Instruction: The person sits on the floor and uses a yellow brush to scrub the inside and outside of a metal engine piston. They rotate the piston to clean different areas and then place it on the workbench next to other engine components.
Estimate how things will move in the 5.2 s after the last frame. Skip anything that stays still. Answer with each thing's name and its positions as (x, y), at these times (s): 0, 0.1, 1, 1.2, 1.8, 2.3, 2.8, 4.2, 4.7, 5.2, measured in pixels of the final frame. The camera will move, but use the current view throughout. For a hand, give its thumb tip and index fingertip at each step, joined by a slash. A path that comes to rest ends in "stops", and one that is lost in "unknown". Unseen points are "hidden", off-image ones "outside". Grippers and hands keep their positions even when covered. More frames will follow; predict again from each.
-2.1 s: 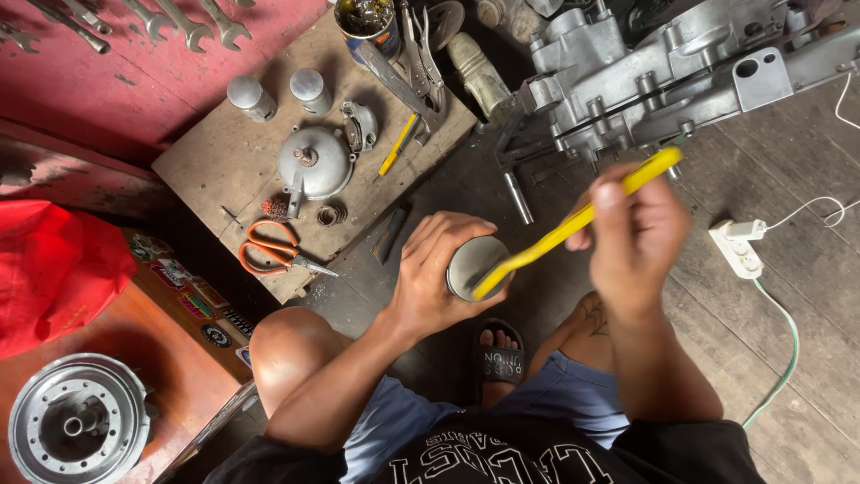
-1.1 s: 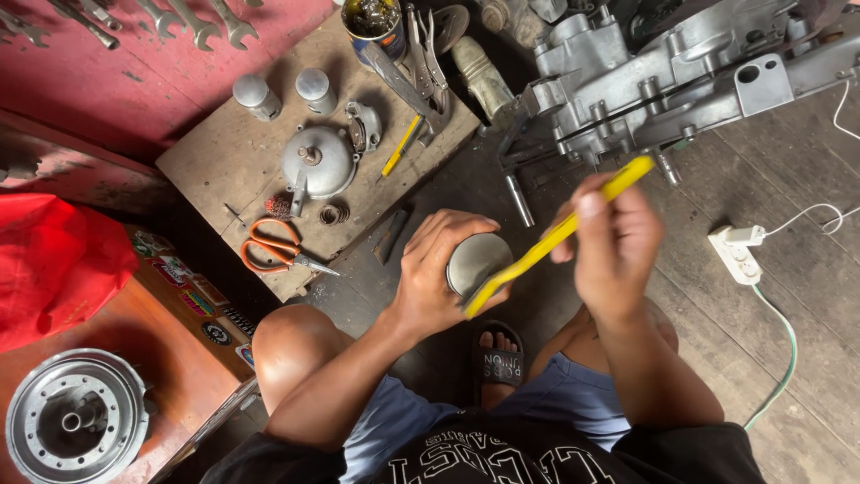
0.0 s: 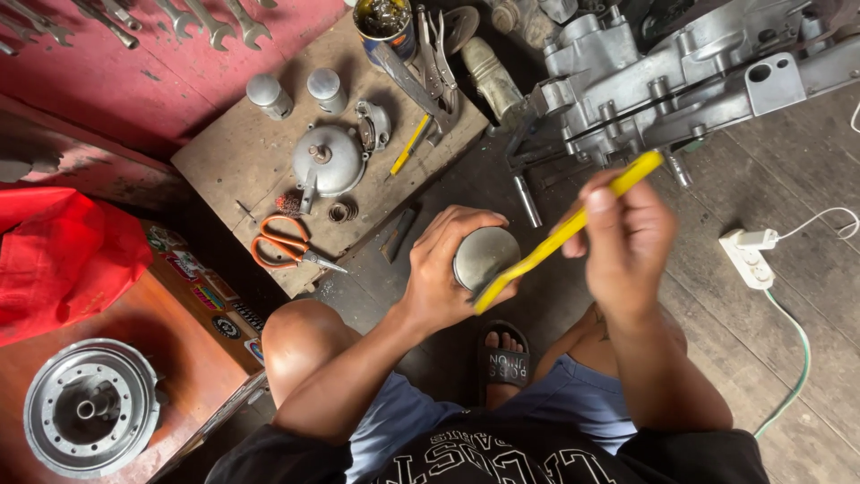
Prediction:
yellow brush: (568, 229) (546, 244) (560, 235) (550, 243) (557, 242) (548, 249) (566, 237) (541, 251) (590, 223) (550, 248)
left hand: (526, 271)/(498, 223) (523, 274)/(495, 223) (524, 271)/(496, 223) (521, 274)/(494, 224) (516, 282)/(491, 224) (514, 281)/(486, 229) (518, 273)/(491, 225) (522, 278)/(493, 228) (519, 278)/(491, 221) (523, 290)/(503, 238)
right hand: (602, 192)/(586, 196) (570, 207)/(561, 209) (590, 201)/(578, 201) (581, 205)/(566, 208) (585, 210)/(572, 212) (577, 215)/(568, 221) (606, 203)/(588, 207) (564, 217)/(553, 221) (626, 186)/(607, 195) (572, 214)/(559, 216)

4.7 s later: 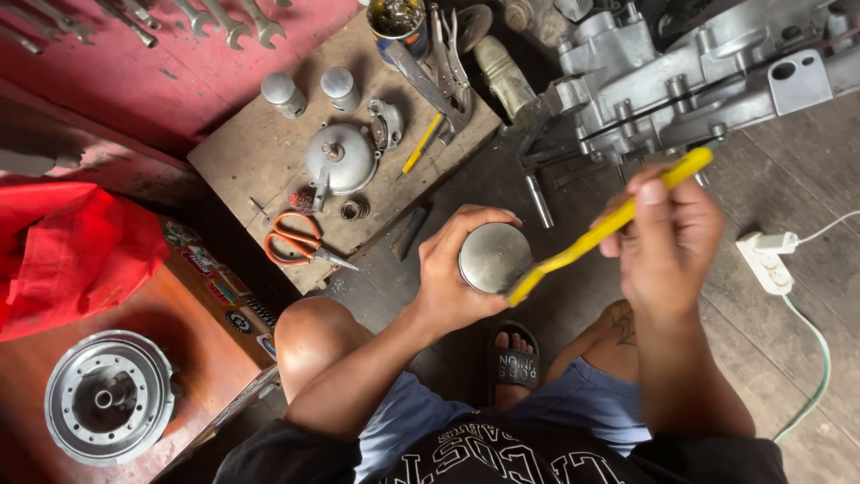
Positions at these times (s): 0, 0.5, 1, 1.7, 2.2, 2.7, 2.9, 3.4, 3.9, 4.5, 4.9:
metal engine piston: (494, 257) (504, 272) (511, 280) (520, 282) (521, 280) (518, 271) (514, 273) (512, 277) (511, 274) (511, 279) (507, 273)
yellow brush: (609, 225) (567, 249) (575, 253) (613, 229) (606, 231) (576, 246) (553, 261) (614, 221) (615, 225) (625, 222) (573, 250)
left hand: (536, 278)/(509, 221) (540, 290)/(520, 238) (540, 300)/(527, 246) (555, 292)/(537, 248) (553, 299)/(541, 247) (554, 288)/(535, 238) (548, 293)/(530, 240) (547, 290)/(528, 243) (549, 282)/(526, 240) (550, 283)/(529, 243) (541, 297)/(523, 237)
right hand: (647, 187)/(627, 196) (591, 215)/(578, 217) (595, 216)/(585, 224) (644, 193)/(630, 198) (642, 195)/(624, 199) (601, 209)/(587, 212) (571, 231)/(562, 231) (650, 185)/(635, 192) (648, 187)/(631, 193) (666, 190)/(644, 198) (598, 216)/(586, 219)

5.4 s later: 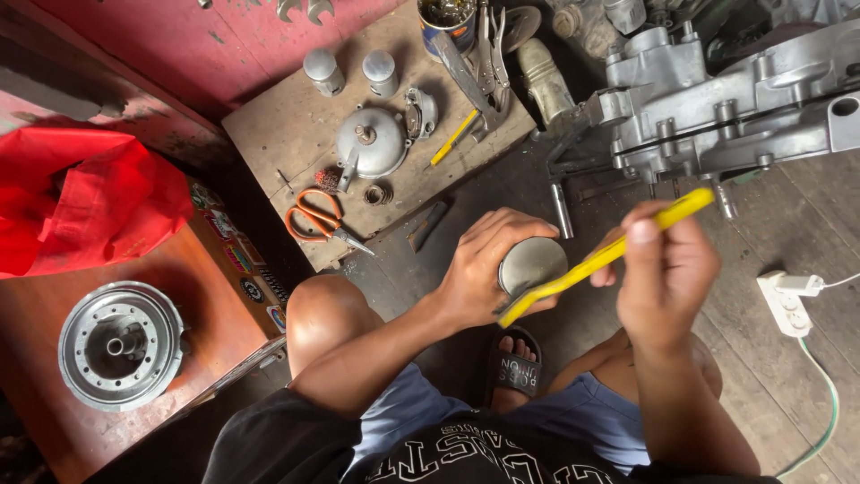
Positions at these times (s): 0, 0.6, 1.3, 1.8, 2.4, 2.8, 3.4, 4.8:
yellow brush: (605, 255) (604, 256) (615, 254) (630, 237) (609, 251) (596, 256) (633, 239) (614, 249)
left hand: (564, 299)/(553, 237) (567, 297)/(555, 236) (572, 281)/(552, 227) stops
right hand: (638, 223)/(621, 226) (636, 224)/(618, 228) (648, 214)/(630, 216) (682, 204)/(659, 204) (647, 216)/(626, 216) (629, 219)/(613, 219) (680, 206)/(656, 206) (656, 212)/(633, 212)

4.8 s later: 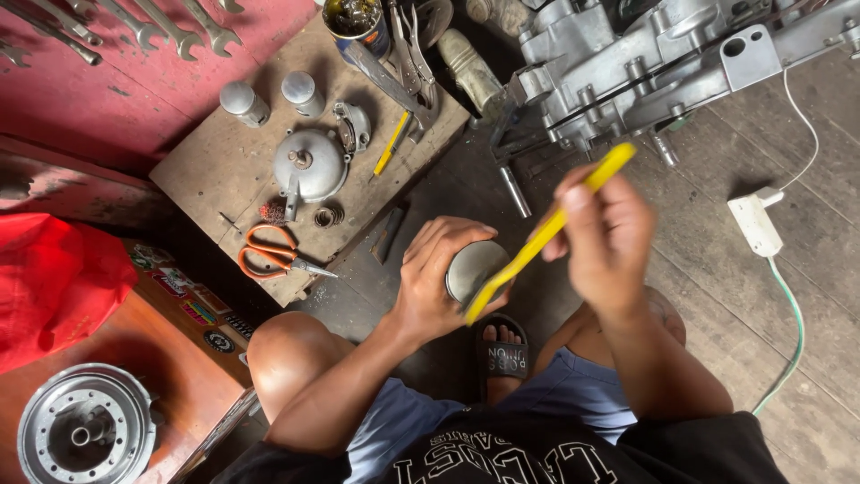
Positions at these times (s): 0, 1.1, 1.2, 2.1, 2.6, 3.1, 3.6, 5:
yellow brush: (550, 231) (564, 224) (535, 249) (564, 220) (542, 235) (522, 253) (531, 243) (522, 250)
right hand: (579, 188)/(561, 192) (597, 183)/(577, 189) (551, 211)/(542, 213) (591, 181)/(576, 181) (561, 198)/(551, 196) (530, 220)/(523, 215) (555, 202)/(542, 205) (538, 215)/(529, 214)

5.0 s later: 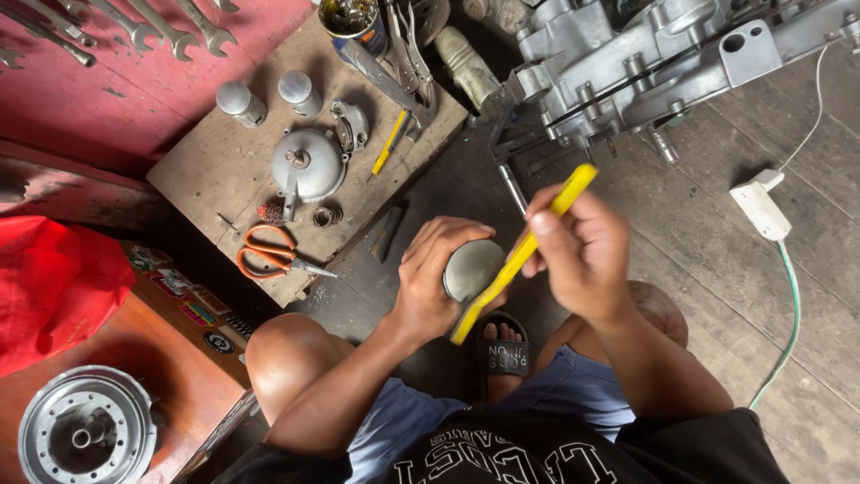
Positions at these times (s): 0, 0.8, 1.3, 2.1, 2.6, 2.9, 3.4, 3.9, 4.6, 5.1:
metal engine piston: (474, 270) (476, 271) (475, 272) (475, 269) (478, 274) (478, 273) (480, 278) (485, 295) (499, 297) (497, 297)
yellow brush: (523, 250) (559, 230) (547, 235) (539, 241) (528, 252) (541, 247) (541, 247) (560, 237) (578, 229) (560, 245)
left hand: (514, 275)/(485, 235) (515, 277)/(487, 234) (516, 277)/(488, 235) (515, 286)/(487, 235) (514, 286)/(489, 241) (514, 299)/(487, 238) (517, 307)/(488, 242) (520, 317)/(503, 264) (524, 316)/(515, 262) (523, 313)/(514, 262)
right hand: (538, 215)/(529, 214) (574, 196)/(560, 197) (570, 197)/(555, 196) (564, 205)/(551, 205) (540, 215)/(533, 220) (556, 207)/(547, 215) (556, 208)/(546, 214) (575, 194)/(563, 202) (598, 189)/(582, 196) (575, 210)/(564, 214)

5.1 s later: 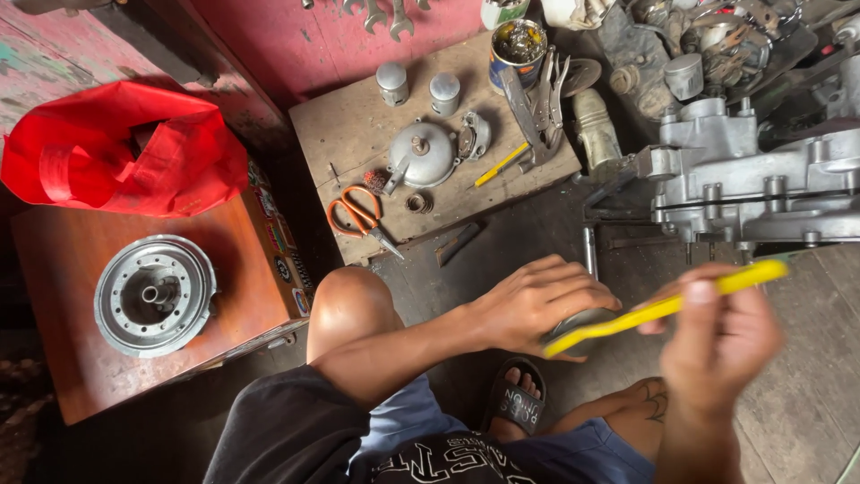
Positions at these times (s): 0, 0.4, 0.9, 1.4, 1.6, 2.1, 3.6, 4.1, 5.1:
metal engine piston: (580, 331) (582, 324) (577, 305) (575, 289) (564, 284) (567, 245) (486, 176) (473, 178) (559, 235)
yellow brush: (665, 308) (721, 298) (711, 295) (734, 290) (661, 294) (614, 282) (619, 174) (619, 187) (668, 234)
left hand: (598, 356)/(613, 306) (599, 358)/(610, 297) (608, 333)/(605, 279) (601, 333)/(612, 266) (576, 281)/(606, 245) (552, 216)/(588, 213) (468, 120)/(529, 162) (453, 131)/(509, 152) (555, 197)/(594, 207)
right hand: (697, 281)/(679, 282) (770, 277)/(745, 282) (764, 274)/(737, 276) (799, 274)/(756, 269) (709, 265)/(688, 268) (637, 283)/(662, 281) (624, 175)/(618, 165) (640, 185)/(625, 168) (683, 233)/(666, 218)

